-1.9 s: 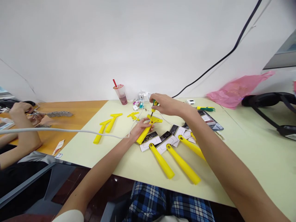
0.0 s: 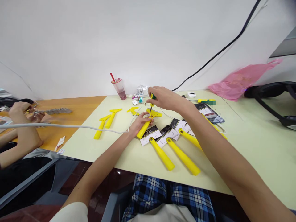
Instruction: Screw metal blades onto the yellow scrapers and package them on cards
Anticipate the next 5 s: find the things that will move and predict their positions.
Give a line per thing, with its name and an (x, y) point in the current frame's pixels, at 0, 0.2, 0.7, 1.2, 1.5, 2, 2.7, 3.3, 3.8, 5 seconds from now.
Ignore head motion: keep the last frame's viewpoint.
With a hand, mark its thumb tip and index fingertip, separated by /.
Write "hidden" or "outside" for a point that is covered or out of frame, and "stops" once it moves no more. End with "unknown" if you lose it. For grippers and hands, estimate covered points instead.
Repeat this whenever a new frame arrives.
right hand: (148, 101)/(149, 99) (152, 103)/(149, 99) (151, 102)/(151, 100) (149, 103)/(149, 100) (152, 102)/(149, 99) (152, 103)/(151, 100) (152, 105)/(148, 103) (152, 105)/(149, 102) (149, 103)/(150, 102) (148, 102)/(150, 101)

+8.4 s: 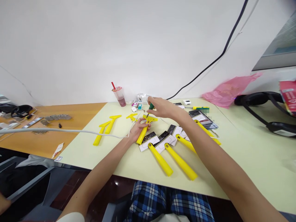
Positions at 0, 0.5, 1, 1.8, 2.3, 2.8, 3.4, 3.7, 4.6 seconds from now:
right hand: (149, 110)/(149, 107) (150, 110)/(148, 107) (151, 110)/(147, 108) (149, 111)/(152, 107) (147, 109)/(155, 109) (153, 110)/(154, 105) (147, 106)/(157, 105) (146, 105)/(159, 106) (150, 109)/(154, 108)

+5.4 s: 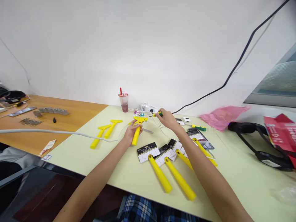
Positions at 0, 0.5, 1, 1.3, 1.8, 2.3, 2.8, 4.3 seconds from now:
green and yellow screwdriver: (157, 115) (155, 118) (154, 118) (155, 117) (161, 111) (167, 108) (161, 113) (160, 116)
left hand: (141, 126)/(136, 120) (137, 124)/(134, 118) (139, 124)/(135, 118) (139, 125)/(136, 119) (140, 125)/(136, 119) (140, 127)/(137, 118) (141, 128)/(139, 120) (143, 128)/(142, 122)
right hand: (156, 114)/(158, 114) (153, 117)/(156, 116) (153, 117)/(155, 117) (153, 117)/(155, 117) (159, 110)/(161, 111) (164, 108)/(166, 109) (158, 114)/(159, 113) (157, 117)/(159, 117)

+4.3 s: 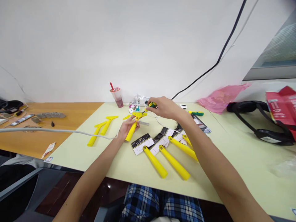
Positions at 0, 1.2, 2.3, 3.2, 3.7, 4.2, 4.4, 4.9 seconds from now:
green and yellow screwdriver: (150, 106) (150, 107) (147, 110) (148, 111) stops
right hand: (147, 108)/(150, 108) (147, 109)/(150, 109) (143, 112)/(145, 112) (144, 113)/(146, 113) stops

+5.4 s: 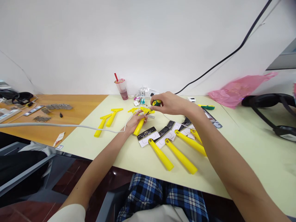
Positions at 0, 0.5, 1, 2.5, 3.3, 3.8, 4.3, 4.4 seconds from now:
green and yellow screwdriver: (154, 104) (154, 105) (154, 105) (154, 108) (159, 103) stops
right hand: (151, 108)/(153, 108) (150, 108)/(153, 108) (151, 109)/(153, 109) (153, 112)/(152, 112) (159, 106)/(157, 105) stops

